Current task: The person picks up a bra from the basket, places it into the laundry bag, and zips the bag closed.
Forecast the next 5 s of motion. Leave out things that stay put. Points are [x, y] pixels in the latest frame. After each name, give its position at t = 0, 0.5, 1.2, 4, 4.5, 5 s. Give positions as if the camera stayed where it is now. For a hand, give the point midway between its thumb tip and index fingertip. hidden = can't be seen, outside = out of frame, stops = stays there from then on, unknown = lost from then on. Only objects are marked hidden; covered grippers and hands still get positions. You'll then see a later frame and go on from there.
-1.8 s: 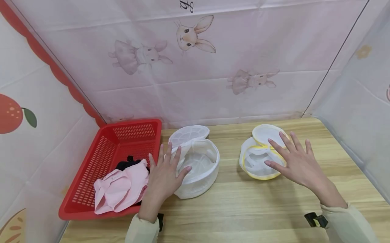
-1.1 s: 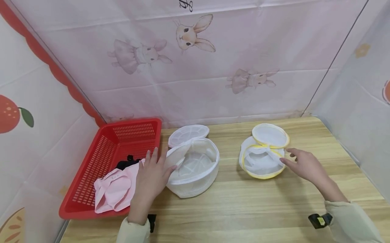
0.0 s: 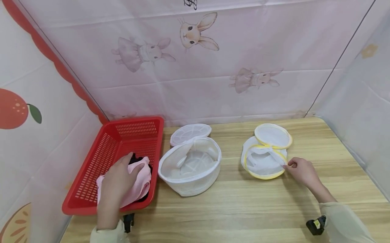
pink bra: [135, 182] [132, 182] [135, 179] [130, 180] [127, 180] [127, 181]
left hand: [134, 158] [128, 150] [140, 149] [128, 157] [125, 160] [125, 158]

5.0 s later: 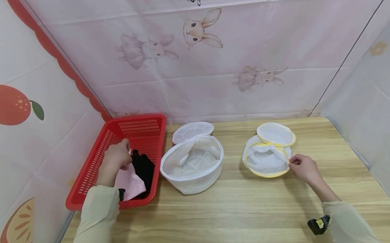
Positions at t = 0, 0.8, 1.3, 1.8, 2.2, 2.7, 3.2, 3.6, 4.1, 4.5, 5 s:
pink bra: [129, 180] [127, 181] [126, 181] [124, 179] [120, 173] [118, 153] [123, 139] [139, 129] [162, 117] [193, 111] [212, 116]
left hand: [127, 156] [123, 163] [122, 163] [119, 161] [114, 155] [106, 146] [105, 138] [121, 128] [148, 112] [175, 107] [200, 112]
right hand: [287, 164] [286, 164] [286, 164] [287, 158] [286, 158] [286, 155] [287, 150] [286, 146] [286, 145] [288, 139] [287, 139]

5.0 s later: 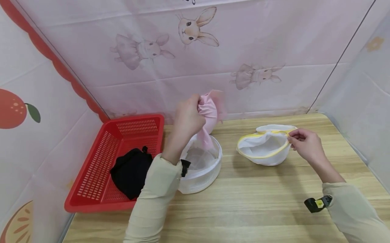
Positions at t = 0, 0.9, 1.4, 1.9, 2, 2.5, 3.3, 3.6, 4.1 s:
pink bra: [209, 115] [241, 113] [260, 114] [266, 122] [265, 123] [268, 135] [268, 143] [265, 145] [263, 147]
yellow-trimmed mesh laundry bag: [265, 148] [266, 148] [266, 149] [270, 151] [270, 151] [270, 154] [267, 156] stops
left hand: [197, 112] [228, 115] [244, 115] [252, 126] [251, 128] [248, 137] [244, 143] [243, 143] [250, 141]

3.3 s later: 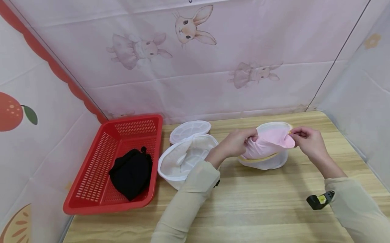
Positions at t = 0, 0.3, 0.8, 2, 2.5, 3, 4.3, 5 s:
pink bra: [267, 141] [264, 144] [262, 145] [259, 148] [258, 152] [258, 149] [264, 140] [264, 142]
left hand: [242, 142] [242, 142] [249, 140] [258, 141] [257, 143] [254, 135] [239, 148] [242, 137]
right hand: [286, 135] [283, 135] [277, 137] [265, 136] [263, 143] [268, 143] [287, 138] [283, 159]

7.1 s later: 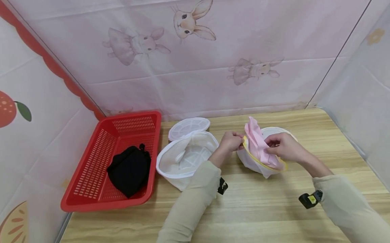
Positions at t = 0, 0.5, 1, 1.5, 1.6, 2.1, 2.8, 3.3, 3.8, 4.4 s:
pink bra: [260, 144] [260, 144] [260, 142] [263, 142] [263, 142] [266, 145] [264, 148] [266, 153] stops
yellow-trimmed mesh laundry bag: [261, 159] [261, 154] [262, 152] [264, 150] [264, 150] [265, 149] [263, 153] stops
left hand: [241, 140] [244, 136] [249, 139] [253, 144] [254, 144] [255, 142] [248, 140] [245, 146] [245, 149] [241, 146]
right hand: [261, 149] [261, 156] [263, 156] [264, 154] [265, 153] [267, 153] [263, 153] [262, 138] [250, 138] [261, 149]

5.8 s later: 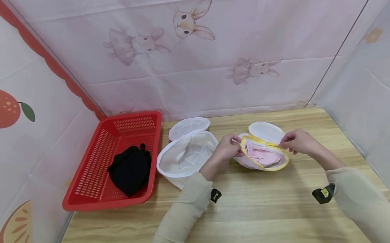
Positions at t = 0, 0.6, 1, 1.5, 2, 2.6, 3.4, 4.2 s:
left hand: [238, 145] [235, 141] [233, 141] stops
right hand: [276, 148] [282, 151] [284, 146] [282, 149] [280, 147] [284, 139] [292, 127] [296, 120]

